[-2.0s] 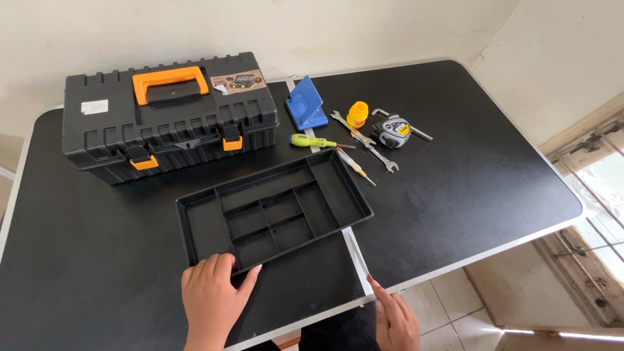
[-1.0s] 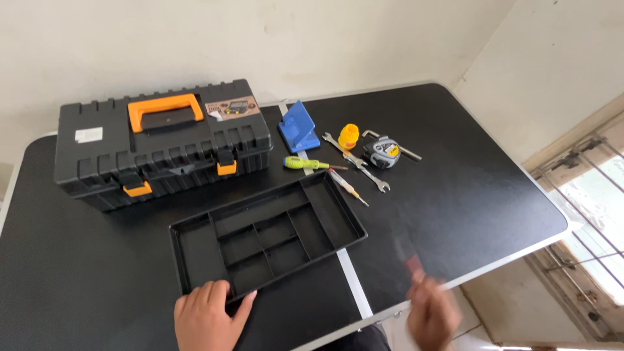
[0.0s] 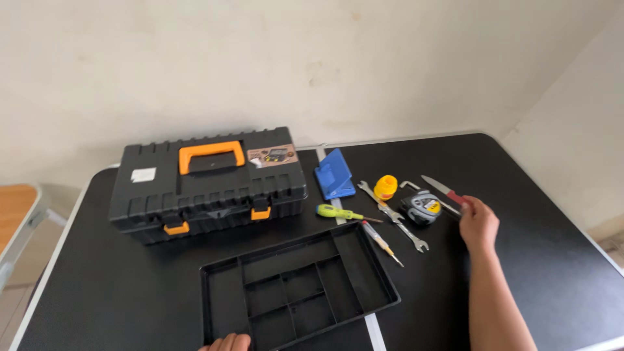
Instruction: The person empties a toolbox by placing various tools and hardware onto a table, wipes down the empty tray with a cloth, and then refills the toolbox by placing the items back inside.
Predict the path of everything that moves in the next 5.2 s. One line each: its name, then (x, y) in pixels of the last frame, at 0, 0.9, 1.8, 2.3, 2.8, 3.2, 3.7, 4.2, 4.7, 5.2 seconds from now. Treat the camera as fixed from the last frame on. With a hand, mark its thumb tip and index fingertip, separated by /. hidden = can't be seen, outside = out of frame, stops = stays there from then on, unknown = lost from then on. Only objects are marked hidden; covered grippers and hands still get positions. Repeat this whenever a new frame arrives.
red-handled knife: (449, 193) (440, 197) (441, 199) (441, 210) stops
black compartment tray: (297, 289) (297, 293) (218, 329) (234, 329) (235, 323) (268, 302) (312, 277) (303, 297) (295, 314) (294, 321)
beige cloth with yellow stripe: hidden outside outside outside outside outside outside outside (79, 334) (280, 347)
left hand: (267, 350)/(243, 341) outside outside outside outside outside outside outside outside/(45, 340) (213, 332)/(200, 322)
right hand: (466, 204)/(466, 197) (454, 203)/(456, 200) (454, 195)/(451, 193) (420, 261)/(415, 256) (323, 317)/(337, 310) (380, 303)/(390, 279) (396, 277)/(397, 265) unknown

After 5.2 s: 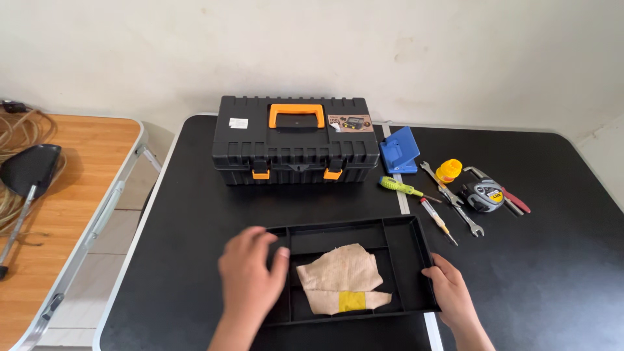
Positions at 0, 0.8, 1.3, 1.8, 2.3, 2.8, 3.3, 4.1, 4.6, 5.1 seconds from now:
black compartment tray: (341, 270) (361, 243) (380, 248) (382, 246) (373, 230) (342, 199) (363, 206) (364, 208) (346, 216) (354, 204)
beige cloth with yellow stripe: (342, 281) (342, 281) (483, 222) (392, 214) (443, 215) (388, 259) (367, 237) (396, 224) (407, 218) (383, 236)
left hand: (287, 257)/(276, 247) (275, 240)/(290, 242) (309, 235)/(321, 242) (309, 244)/(318, 236) (298, 255)/(295, 244) (270, 237)/(276, 230) (300, 256)/(296, 247) (287, 257)/(284, 247) (265, 250)/(263, 243) (265, 244)/(272, 244)
right hand: (428, 269)/(420, 255) (451, 257)/(464, 236) (485, 248)/(493, 246) (399, 238)/(391, 222) (423, 231)/(419, 213) (406, 261)/(398, 247) (363, 256)/(364, 249) (401, 246)/(398, 232) (409, 245)/(407, 236) (380, 265)/(379, 246)

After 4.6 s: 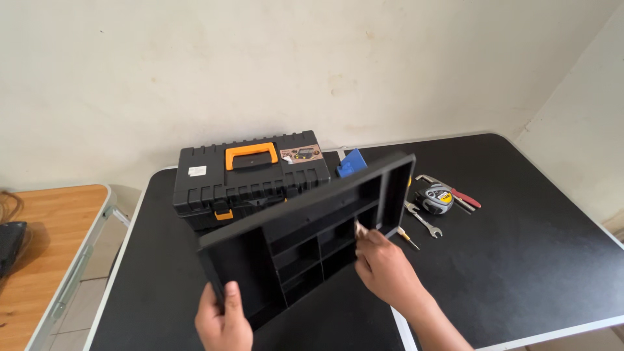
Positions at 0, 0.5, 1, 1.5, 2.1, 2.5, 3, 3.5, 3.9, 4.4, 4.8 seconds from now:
black compartment tray: (312, 241) (312, 229) (320, 243) (307, 221) (279, 237) (264, 246) (263, 239) (296, 237) (278, 228) (291, 237) (302, 224)
beige cloth with yellow stripe: (361, 231) (341, 252) (313, 302) (284, 301) (406, 207) (369, 241) (360, 251) (351, 251) (344, 251) (319, 285) (163, 253)
left hand: (229, 287)/(228, 281) (227, 280)/(237, 280) (257, 281)/(254, 275) (242, 281)/(249, 270) (192, 299)/(204, 277) (166, 306)/(183, 295) (173, 308)/(199, 319) (215, 295)/(226, 282) (202, 294)/(226, 290) (195, 312)/(206, 283) (208, 282)/(211, 257)
right hand: (363, 256)/(360, 248) (337, 279)/(332, 261) (313, 304)/(304, 290) (284, 320)/(281, 309) (419, 217)/(420, 201) (378, 232)/(364, 224) (379, 251)/(377, 246) (334, 300)/(340, 302) (378, 265)/(379, 262) (355, 294)/(351, 295) (382, 272)/(370, 267)

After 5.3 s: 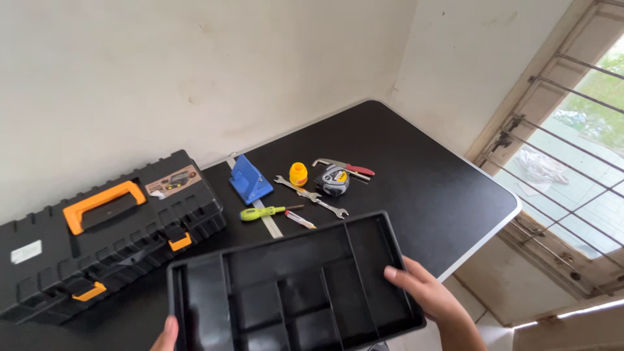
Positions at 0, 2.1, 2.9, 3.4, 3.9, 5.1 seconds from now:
black compartment tray: (293, 290) (384, 192) stops
black toolbox with orange handle: (109, 237) (109, 237) (111, 240) (136, 274) (156, 332) (176, 317)
left hand: (178, 310)/(173, 284) (39, 306)/(22, 304) (30, 295)/(21, 292) (54, 349)/(41, 344) outside (30, 335)/(10, 310)

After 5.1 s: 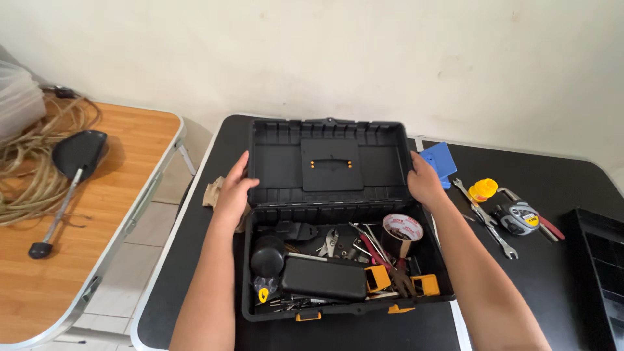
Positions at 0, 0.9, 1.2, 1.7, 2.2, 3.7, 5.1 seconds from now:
black rubber mallet: (268, 256) (268, 256) (268, 256) (274, 233) (381, 138) (554, 249) (544, 243)
flat black case: (324, 278) (324, 278) (302, 289) (309, 270) (420, 230) (545, 296) (598, 283)
left hand: (254, 178)/(249, 152) (260, 186)/(253, 165) (254, 191)/(247, 170) (251, 191)/(246, 169) (253, 192)/(246, 170) (250, 191)/(243, 170) (235, 188)/(233, 168)
right hand: (414, 173)/(413, 150) (297, 296)/(294, 247) (295, 304)/(295, 258) (297, 284)/(304, 241) (411, 221)/(381, 183) (525, 268)/(572, 277) (609, 262)/(618, 278)

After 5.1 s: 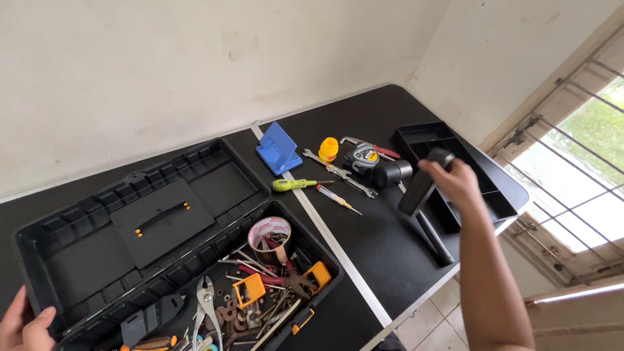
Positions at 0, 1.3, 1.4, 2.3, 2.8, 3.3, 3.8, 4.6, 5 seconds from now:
flat black case: (425, 182) (364, 124) stops
roll of dark tape: (271, 240) (271, 240) (271, 240) (360, 85) (331, 112) (330, 119) stops
orange plastic latch: (250, 290) (250, 290) (250, 290) (250, 290) (250, 290) (250, 290) (249, 284) (310, 217) (313, 222)
left hand: (50, 315)/(30, 293) (65, 297)/(41, 274) (64, 296)/(41, 273) (62, 305)/(40, 283) (68, 295)/(45, 273) (68, 296)/(44, 273) (65, 301)/(42, 276) (54, 304)/(32, 282) (54, 304)/(35, 280)

